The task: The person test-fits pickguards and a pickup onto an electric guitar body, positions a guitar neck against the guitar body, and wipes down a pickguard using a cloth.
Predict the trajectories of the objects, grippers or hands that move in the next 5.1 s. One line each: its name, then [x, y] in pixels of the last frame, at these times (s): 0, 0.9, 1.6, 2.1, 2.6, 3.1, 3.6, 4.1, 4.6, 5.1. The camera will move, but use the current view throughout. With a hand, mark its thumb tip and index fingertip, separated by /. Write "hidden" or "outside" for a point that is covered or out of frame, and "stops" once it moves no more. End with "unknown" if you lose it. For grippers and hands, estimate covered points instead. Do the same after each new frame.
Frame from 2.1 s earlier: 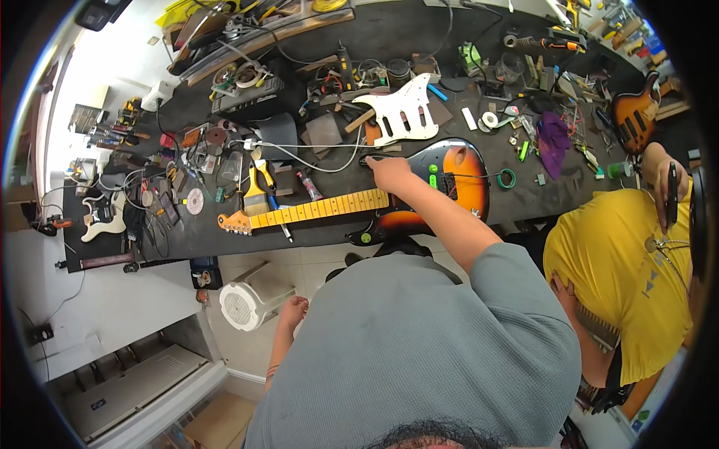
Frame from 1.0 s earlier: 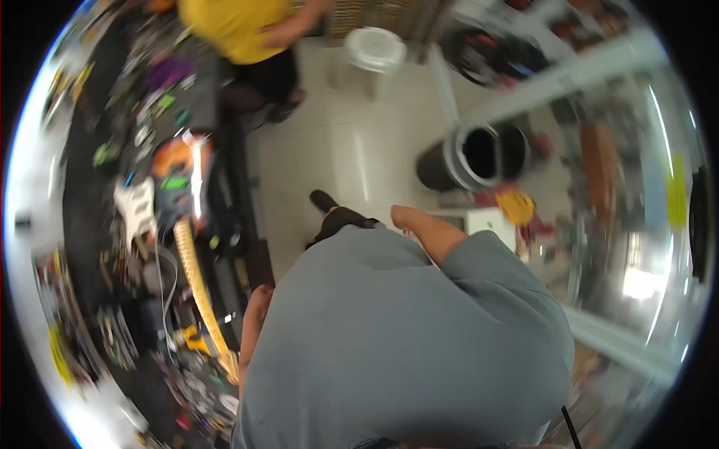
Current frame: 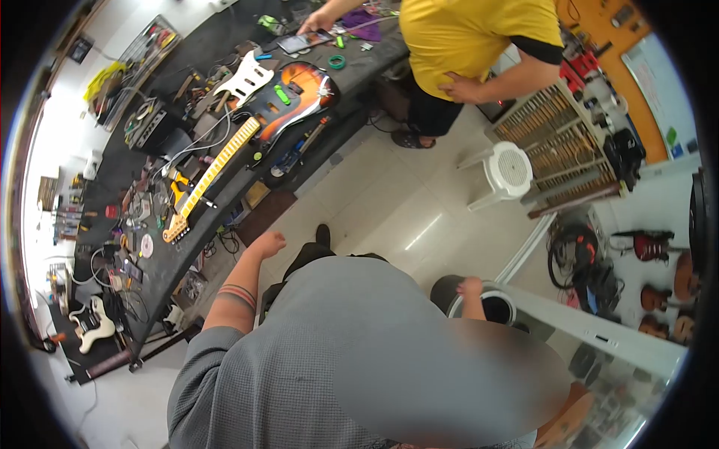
maple guitar neck: [209, 176] [209, 176] [213, 174] [223, 186] [217, 176] [216, 178] [217, 176] [217, 176] [212, 174] [212, 174]
left hand: [284, 245]/[283, 243] [255, 180]/[257, 185] [238, 134]/[234, 123] [216, 167]/[217, 144] [210, 169]/[214, 143] [210, 167]/[215, 142] [213, 167]/[218, 142] [213, 167]/[217, 142] [231, 144]/[235, 126] [232, 142]/[233, 128]
right hand: [463, 277]/[459, 279] [314, 142]/[313, 138] [292, 110]/[282, 108] [261, 115]/[258, 111] [250, 127]/[250, 116] [258, 129]/[255, 117] [260, 129]/[255, 116] [264, 126]/[256, 117] [259, 126]/[255, 116] [301, 116]/[298, 109]

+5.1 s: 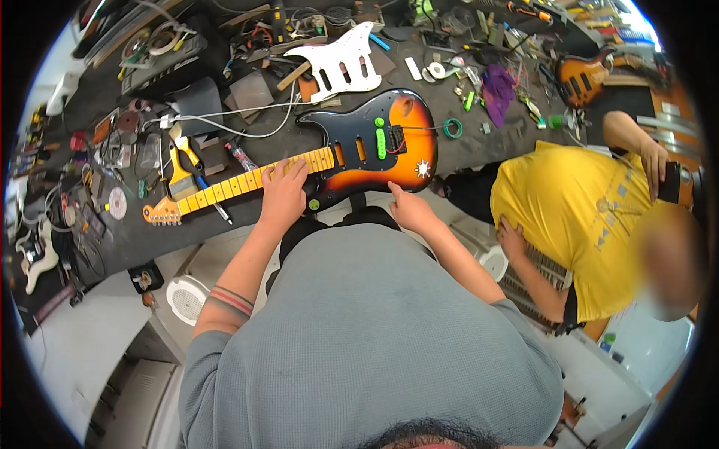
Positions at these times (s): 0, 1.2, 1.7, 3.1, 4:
left hand: [297, 187]/[306, 166] [314, 178]/[314, 163] [314, 179]/[316, 161] [311, 179]/[316, 169] [304, 175]/[310, 162]
right hand: [393, 204]/[392, 181] [401, 169]/[401, 163] [398, 109]/[398, 90] [391, 182]/[398, 158] [374, 144]/[391, 140]

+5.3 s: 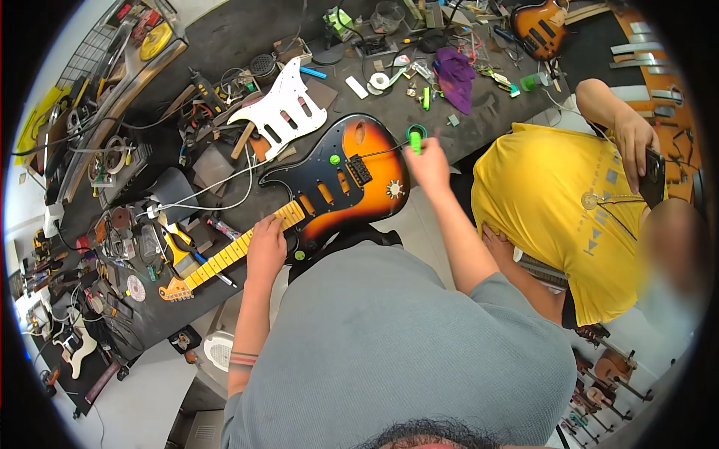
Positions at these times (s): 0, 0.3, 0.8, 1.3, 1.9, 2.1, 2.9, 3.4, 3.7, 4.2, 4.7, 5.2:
white pickguard: [282, 111] [282, 111] [282, 111] [282, 111] [282, 111] [282, 111] [282, 111] [279, 114] [281, 108] [337, 153] [317, 178] [316, 179]
black pickguard: [321, 177] [321, 177] [321, 177] [321, 177] [319, 179] [320, 175] [459, 81] stops
green guitar pickup: [416, 141] [452, 138] [442, 139] stops
right hand: [409, 147]/[421, 147] [446, 141]/[454, 145] [383, 136]/[383, 127] [402, 108]/[401, 103] [333, 186]/[344, 183] [335, 182]/[345, 178] [467, 97]/[466, 106] [297, 118]/[311, 110] [291, 117]/[309, 106] [352, 168]/[370, 157] [331, 191]/[345, 180] [327, 191]/[342, 183]

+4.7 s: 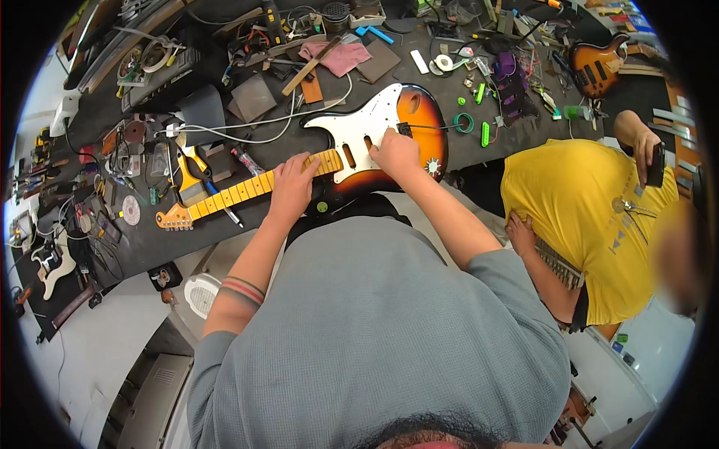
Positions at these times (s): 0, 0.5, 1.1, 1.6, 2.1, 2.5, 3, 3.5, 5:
maple guitar neck: [249, 189] [247, 190] [251, 191] [252, 192] [254, 191] [251, 192] [250, 194] [240, 196] [348, 221]
left hand: [309, 179]/[317, 159] [309, 179]/[317, 159] [309, 181]/[318, 161] [311, 182]/[319, 162] [310, 181]/[319, 160] [305, 180]/[316, 160] [289, 185]/[310, 163] [280, 183]/[307, 163] [440, 286]/[454, 272]
right hand: [374, 148]/[391, 142] [370, 148]/[387, 144] [387, 174]/[391, 153] [385, 174]/[391, 161] [393, 172]/[397, 158] [449, 221]/[448, 215] [451, 242]/[451, 243] [418, 255]/[419, 256] [354, 252]/[373, 223]

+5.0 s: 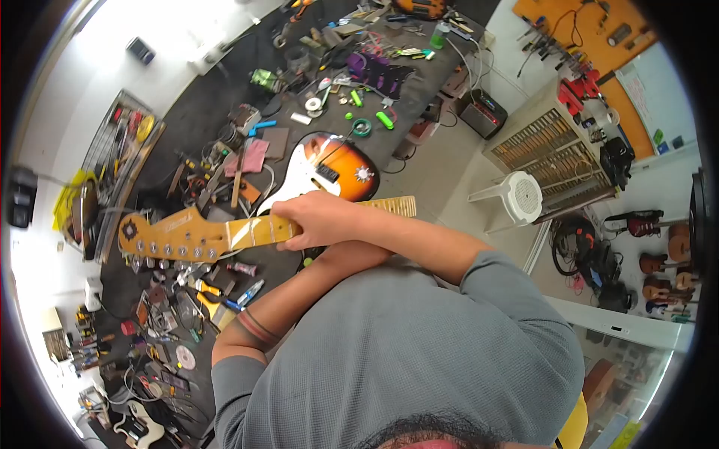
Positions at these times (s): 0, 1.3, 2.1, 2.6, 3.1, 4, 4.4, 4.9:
maple guitar neck: [264, 230] outside outside outside outside outside stops
left hand: [396, 237]/[401, 219] [540, 77]/[548, 90] [510, 22]/[520, 33] [511, 24]/[514, 31] [486, 20]/[488, 25] [477, 27]/[476, 33] [452, 64]/[450, 69] [411, 160]/[404, 164]
right hand: [284, 248]/[284, 222] outside outside outside outside outside [453, 21]/[450, 10] [388, 149]/[382, 151]

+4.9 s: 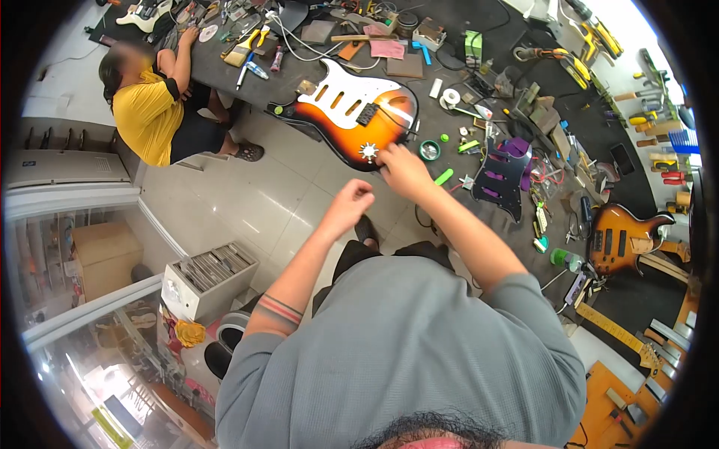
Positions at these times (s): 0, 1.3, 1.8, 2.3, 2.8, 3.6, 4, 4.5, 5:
white pickguard: [347, 95] [330, 82] [347, 90] [329, 95] stops
black pickguard: [501, 181] [501, 181] [501, 181] [510, 195] [516, 219] [505, 205] stops
purple cloth: [516, 152] [516, 152] [516, 152] [516, 152] [516, 152] [545, 150] [379, 120] [258, 149] [217, 131]
left hand: [372, 195]/[371, 189] [296, 77]/[304, 75] [315, 80]/[325, 78] [315, 110]/[318, 105] [314, 111]/[314, 119] [316, 147]/[315, 147] [367, 105]/[370, 101] [226, 145]/[226, 127] [208, 125]/[226, 112]
right hand: [387, 170]/[383, 163] [343, 61]/[362, 47] [478, 164]/[482, 167] [485, 160]/[498, 159] [493, 183]/[506, 188] [575, 149]/[562, 133] [397, 97]/[384, 87] [265, 116]/[262, 118] [200, 164]/[191, 143]

